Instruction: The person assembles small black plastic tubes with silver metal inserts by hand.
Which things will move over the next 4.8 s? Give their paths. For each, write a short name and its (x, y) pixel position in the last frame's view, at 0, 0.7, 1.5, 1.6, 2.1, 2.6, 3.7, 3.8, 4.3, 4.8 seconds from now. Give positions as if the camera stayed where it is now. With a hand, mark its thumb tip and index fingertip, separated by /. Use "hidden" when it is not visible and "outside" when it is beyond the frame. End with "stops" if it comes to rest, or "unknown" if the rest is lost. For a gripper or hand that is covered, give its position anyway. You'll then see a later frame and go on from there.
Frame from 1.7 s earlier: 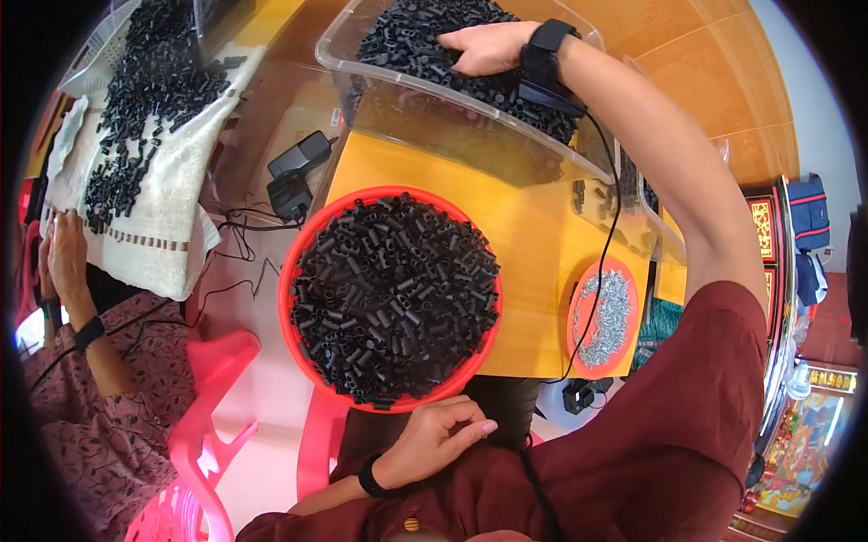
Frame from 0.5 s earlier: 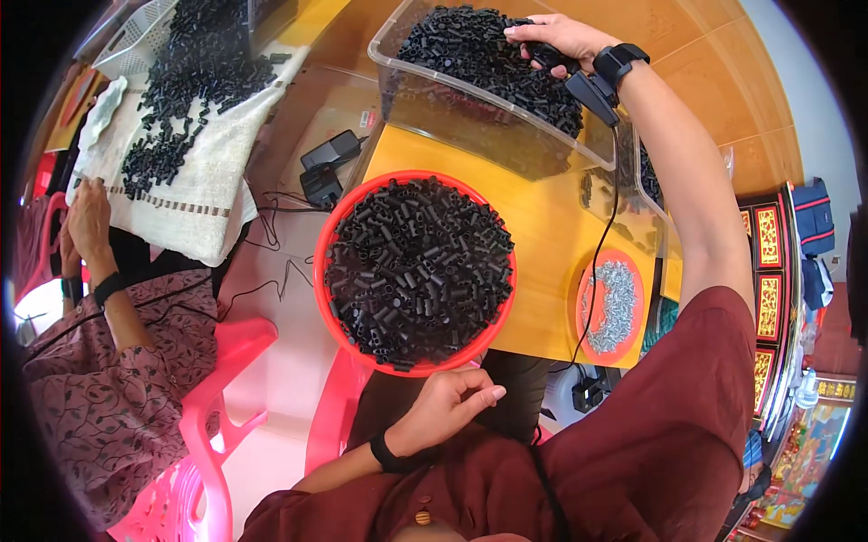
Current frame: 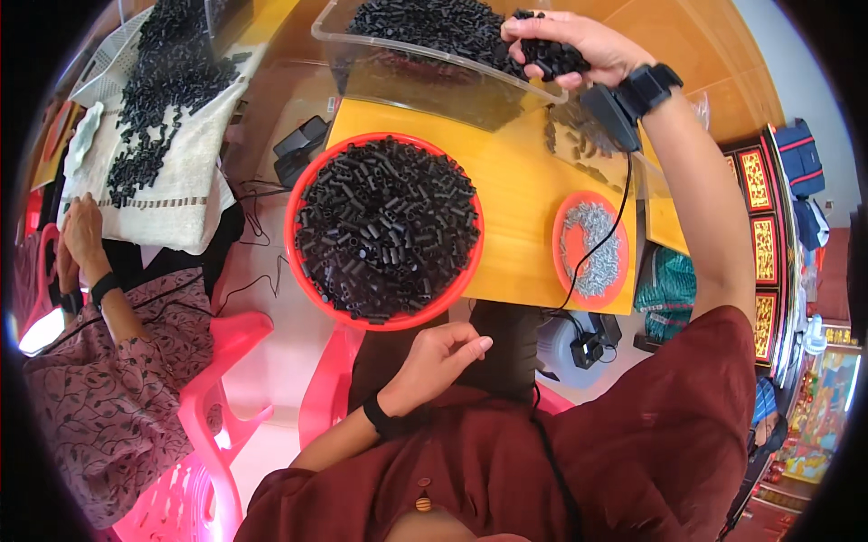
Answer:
handful of black plastic tubes: (549, 56) (493, 171) (504, 194) stops
left hand: (486, 343)/(477, 356) (488, 347)/(483, 354) (460, 315)/(465, 324) (457, 312)/(460, 319) (447, 310)/(450, 309) (443, 316)/(447, 316) stops
right hand: (510, 26)/(509, 43) (489, 174)/(497, 166) (502, 173)/(497, 160) (510, 167)/(503, 157) (588, 242)/(591, 224) (614, 199)/(615, 189) (574, 180)/(579, 178) (576, 190)/(581, 185) (609, 210)/(606, 199) (585, 173)/(587, 173)

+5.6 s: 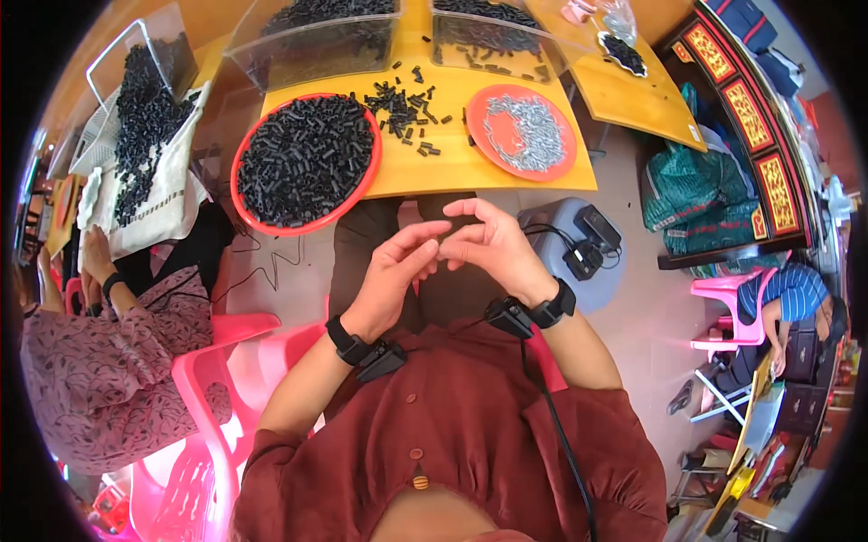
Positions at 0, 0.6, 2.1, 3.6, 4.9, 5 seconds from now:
left hand: (432, 244)/(445, 233) (410, 226)/(423, 222) (442, 245)/(446, 236) (407, 222)/(422, 232) (398, 225)/(411, 230) (396, 227)/(409, 230)
right hand: (446, 248)/(446, 215) (521, 133)/(528, 136) (451, 236)/(447, 223) (430, 233)/(427, 222) (422, 247)/(422, 239) (423, 243)/(424, 235)

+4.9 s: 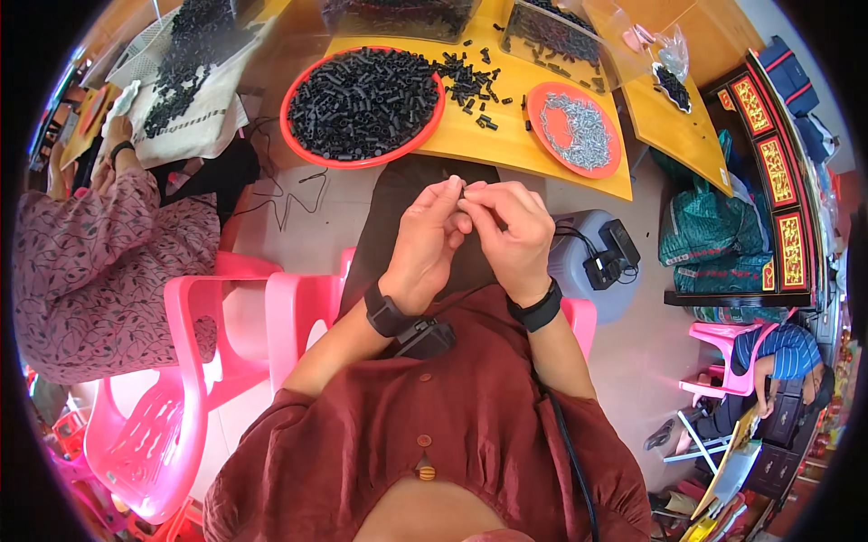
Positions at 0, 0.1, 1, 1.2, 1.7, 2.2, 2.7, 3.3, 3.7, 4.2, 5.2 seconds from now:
left hand: (449, 180)/(460, 188) (446, 181)/(457, 189) (439, 171)/(450, 177) (437, 172)/(451, 176) (433, 168)/(448, 171) (433, 164)/(450, 167) (436, 165)/(451, 162) (449, 177)/(460, 166) (454, 175)/(467, 168) (499, 202)/(515, 207) (517, 232)/(531, 251)
right hand: (471, 204)/(474, 195) (472, 201)/(475, 193) (477, 126)/(484, 126) (474, 121)/(483, 121) (487, 173)/(481, 162) (460, 204)/(461, 187) (471, 199)/(472, 184) (477, 200)/(484, 176) (476, 201)/(487, 170) (500, 227)/(502, 189) (520, 250)/(546, 230)

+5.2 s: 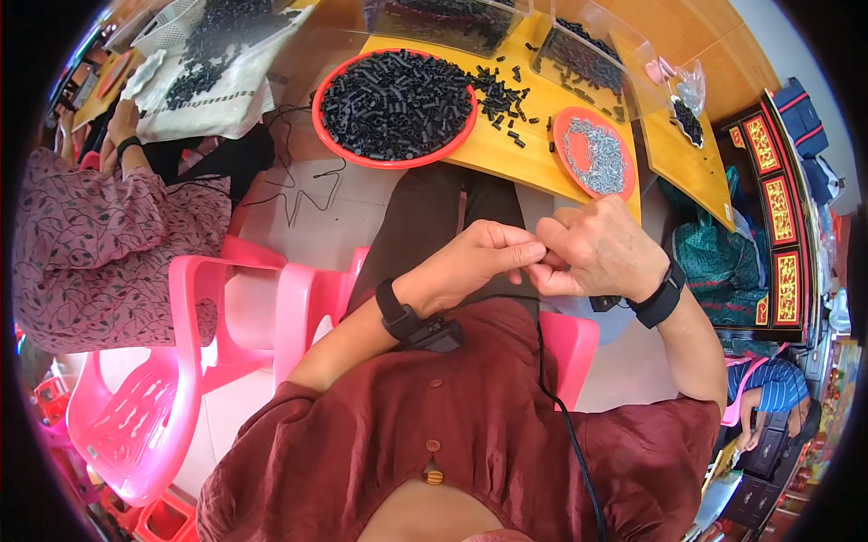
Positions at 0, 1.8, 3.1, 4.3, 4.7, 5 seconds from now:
small black plastic tube: (519, 142) (520, 142) (495, 199) (533, 215) (515, 201) (491, 183)
left hand: (541, 249)/(551, 267) (499, 200)/(516, 217) (484, 195)/(496, 193) (505, 209)/(512, 204) (488, 192)/(499, 188) (469, 176)/(482, 171)
right hand: (541, 265)/(567, 249) (519, 153)/(529, 147) (586, 158)/(587, 158) (528, 223)/(534, 201) (514, 209)/(521, 202) (523, 127)/(539, 134)

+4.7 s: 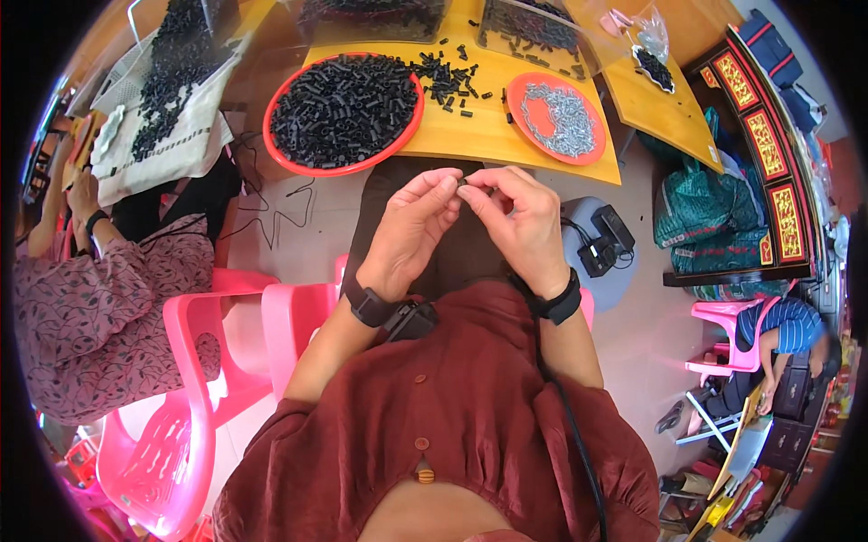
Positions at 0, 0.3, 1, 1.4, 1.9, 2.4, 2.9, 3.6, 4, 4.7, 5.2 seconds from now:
small black plastic tube: (461, 183) (440, 170) (434, 168) (427, 165) (425, 164) (424, 161) (424, 158) (441, 172) (452, 186) (451, 181) (458, 192)
left hand: (444, 178)/(456, 171) (422, 166)/(436, 157) (418, 164)/(432, 157) (411, 161)/(423, 154) (407, 162)/(421, 153) unknown
right hand: (473, 190)/(479, 181) (476, 105)/(495, 108) (476, 99)/(484, 92) (480, 94)/(484, 92) (484, 89)/(491, 86) (477, 93)/(483, 90) (460, 110)/(459, 111) (460, 185)/(467, 162) (461, 194)/(475, 173) (458, 201)/(482, 180) (453, 221)/(472, 179)

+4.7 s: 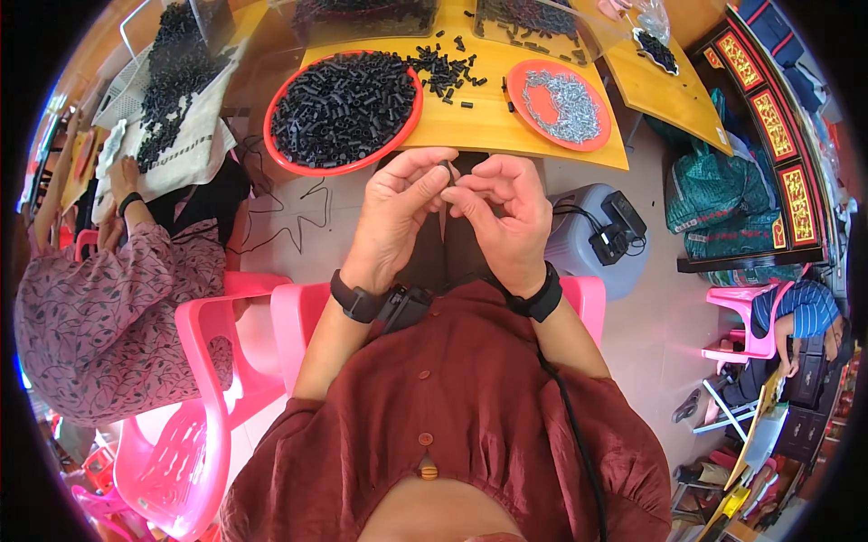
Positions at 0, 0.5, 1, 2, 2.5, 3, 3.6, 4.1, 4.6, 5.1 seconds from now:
small black plastic tube: (467, 104) (467, 104) (467, 104) (467, 104) (466, 105) hidden hidden (440, 170) (455, 174) (461, 178)
left hand: (440, 170)/(447, 151) (446, 180)/(458, 167) (464, 194)/(474, 174) (451, 164)/(476, 165) (436, 163)/(456, 163) (438, 170)/(444, 164) (427, 171)/(438, 161) (432, 166)/(443, 155) (444, 173)/(450, 157) (456, 176)/(456, 158)
right hand: (457, 191)/(480, 169) (452, 211)/(468, 169) (475, 224)/(478, 187) outside (471, 109)/(479, 106) (449, 182)/(457, 173) (562, 98)/(559, 99) (555, 91)/(558, 91) (489, 166)/(482, 152) (478, 181)/(466, 156)

